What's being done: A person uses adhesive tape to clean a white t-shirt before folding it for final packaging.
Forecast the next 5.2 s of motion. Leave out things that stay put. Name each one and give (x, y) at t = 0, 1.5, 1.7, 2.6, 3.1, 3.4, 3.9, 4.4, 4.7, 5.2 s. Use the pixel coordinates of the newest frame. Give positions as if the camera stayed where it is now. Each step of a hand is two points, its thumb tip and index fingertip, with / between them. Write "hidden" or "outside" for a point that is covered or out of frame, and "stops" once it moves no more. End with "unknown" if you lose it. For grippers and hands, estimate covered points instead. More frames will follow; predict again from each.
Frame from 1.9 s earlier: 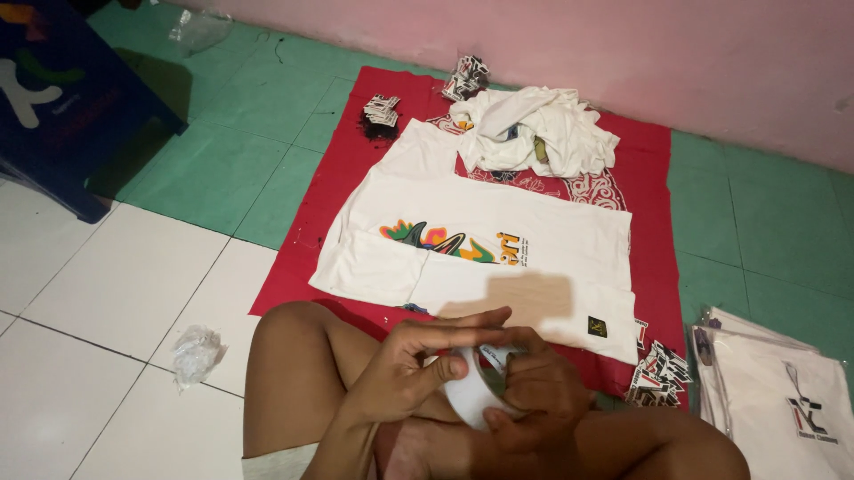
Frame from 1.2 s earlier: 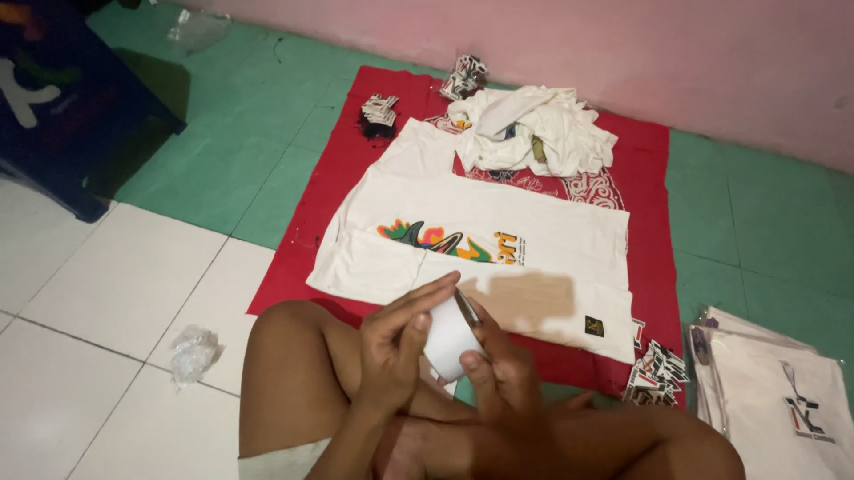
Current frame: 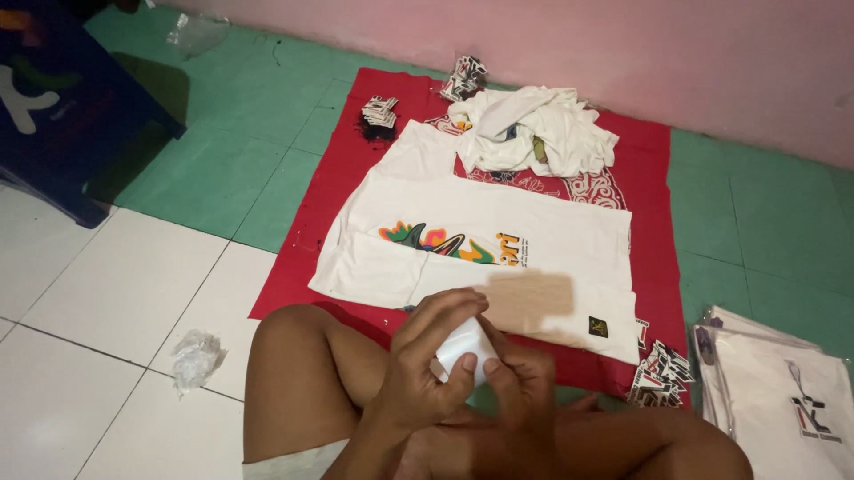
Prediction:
roll of clear adhesive tape: (464, 352) (464, 347) (462, 345) (479, 353) (469, 350) (480, 340) (467, 342) (470, 347) (473, 350) (473, 356)
left hand: (475, 350)/(483, 304) (454, 336)/(473, 308) (449, 329)/(474, 309) (465, 356)/(490, 328) (462, 362)/(458, 309) (477, 371)/(476, 284) (466, 364)/(467, 309) (462, 352)/(471, 320) (464, 349)/(473, 326) (461, 352)/(473, 342)
right hand: (488, 363)/(460, 347) (480, 376)/(483, 392) (472, 369)/(474, 390) (491, 385)/(480, 382) (488, 385)/(478, 389) (485, 379)/(467, 379) (477, 376)/(493, 389) (483, 384)/(486, 399) (486, 381)/(482, 387) (484, 384)/(490, 385)

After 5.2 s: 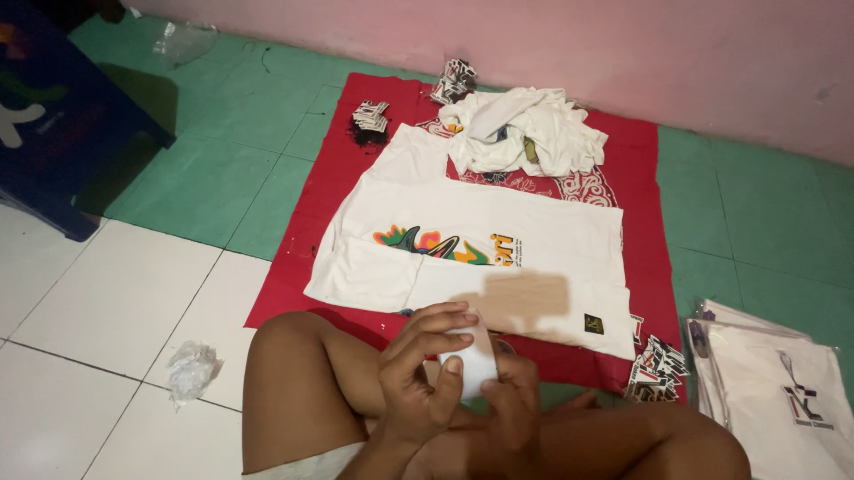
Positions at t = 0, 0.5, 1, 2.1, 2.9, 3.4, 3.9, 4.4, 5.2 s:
roll of clear adhesive tape: (470, 359) (471, 361) (478, 341) (465, 345) (458, 345) (460, 349) (462, 348) (467, 351) (469, 335)
left hand: (457, 355)/(470, 345) (456, 357)/(471, 336) (470, 349)/(473, 298) (457, 349)/(462, 311) (446, 352)/(450, 329) (447, 352)/(455, 336) (445, 341)/(456, 331) (456, 358)/(453, 321) (456, 366)/(470, 291)
right hand: (482, 386)/(488, 387) (482, 376)/(475, 370) (482, 373)/(461, 365) (480, 386)/(445, 359) (476, 387)/(453, 368) (477, 385)/(462, 387) (486, 377)/(463, 336) (494, 371)/(481, 353) (489, 370)/(481, 308)

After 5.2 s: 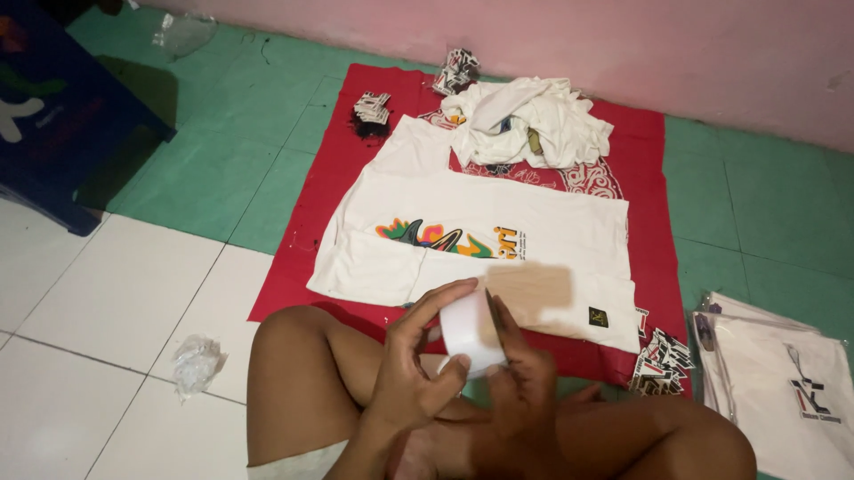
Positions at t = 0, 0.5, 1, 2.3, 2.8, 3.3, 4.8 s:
roll of clear adhesive tape: (472, 332) (488, 333) (486, 336) (482, 331) (483, 330) (486, 328) (435, 309)
left hand: (459, 363)/(473, 289) (481, 347)/(482, 288) (468, 338)/(475, 289) (458, 340)/(461, 288) (465, 349)/(455, 288) (475, 343)/(462, 287) (449, 344)/(388, 299)
right hand: (493, 367)/(484, 305) (512, 367)/(501, 367) (495, 363)/(491, 327) (480, 373)/(495, 317) (479, 372)/(503, 323) (489, 368)/(506, 325) (475, 347)/(476, 340)

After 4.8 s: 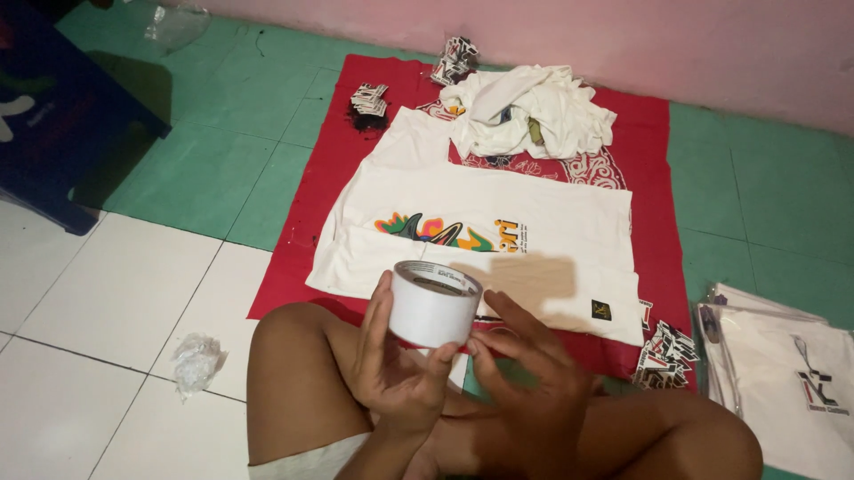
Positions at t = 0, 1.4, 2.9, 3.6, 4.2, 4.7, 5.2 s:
roll of clear adhesive tape: (434, 305) (434, 316) (421, 313) (401, 323) (377, 307) (397, 382) (433, 361)
left hand: (449, 342)/(386, 296) (460, 364)/(388, 321) (428, 351)/(375, 320) (378, 355)/(392, 348) (358, 328)/(360, 346) (378, 378)/(364, 387) (394, 358)/(374, 377)
right hand: (475, 344)/(476, 336) (487, 350)/(480, 340) (476, 347)/(466, 346) (424, 343)/(421, 338) (363, 362)/(360, 345) (390, 398)/(420, 407) (426, 389)/(439, 357)

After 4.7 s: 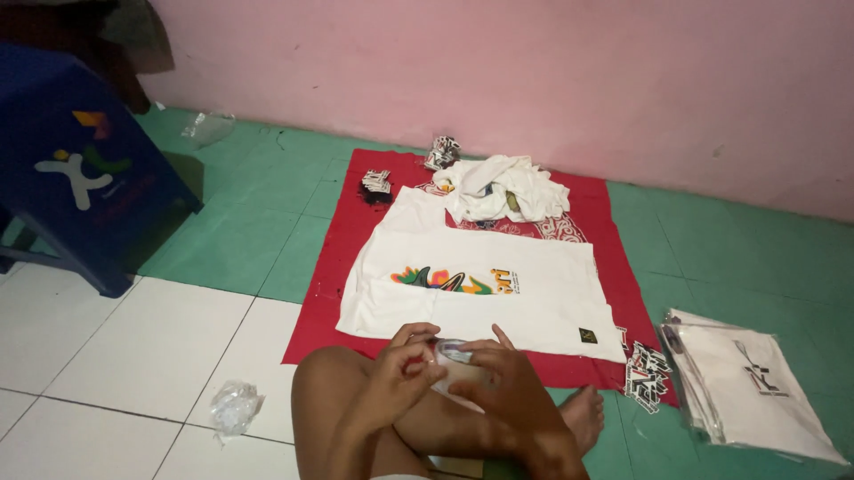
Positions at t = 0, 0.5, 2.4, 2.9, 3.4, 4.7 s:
roll of clear adhesive tape: (458, 369) (476, 364) hidden hidden (459, 368) (446, 330)
left hand: (443, 366)/(432, 376) (454, 350)/(439, 367) unknown
right hand: (452, 386)/(478, 389) (472, 389)/(478, 362) unknown

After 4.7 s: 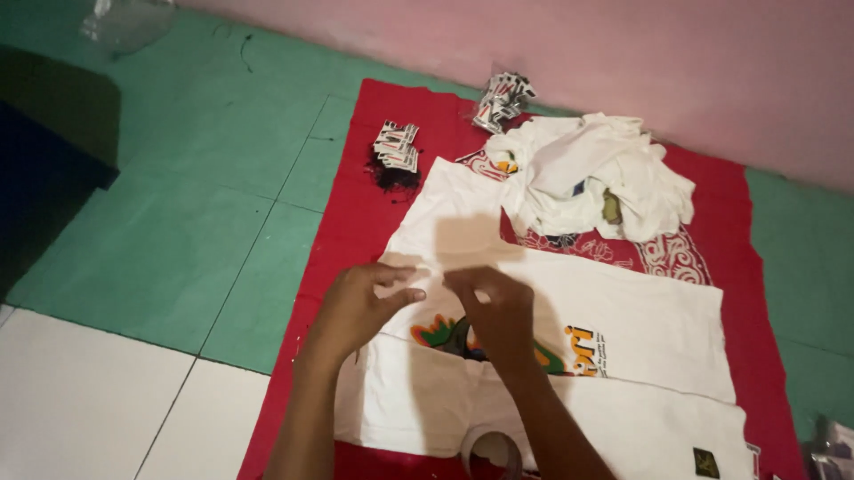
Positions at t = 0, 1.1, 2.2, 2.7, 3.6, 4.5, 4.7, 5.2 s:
strip of clear tape: (430, 277) (450, 291) (532, 372) (561, 382) (584, 454) (456, 378) stops
left hand: (425, 294)/(421, 273) (437, 284)/(429, 278) (531, 385)/(546, 347) (552, 376)/(529, 344) (555, 455)/(574, 458) (437, 368)/(442, 371) stops
right hand: (454, 279)/(448, 280) (476, 297)/(473, 301) (549, 373)/(555, 374) (584, 390)/(585, 393) outside outside/(771, 467) outside outside

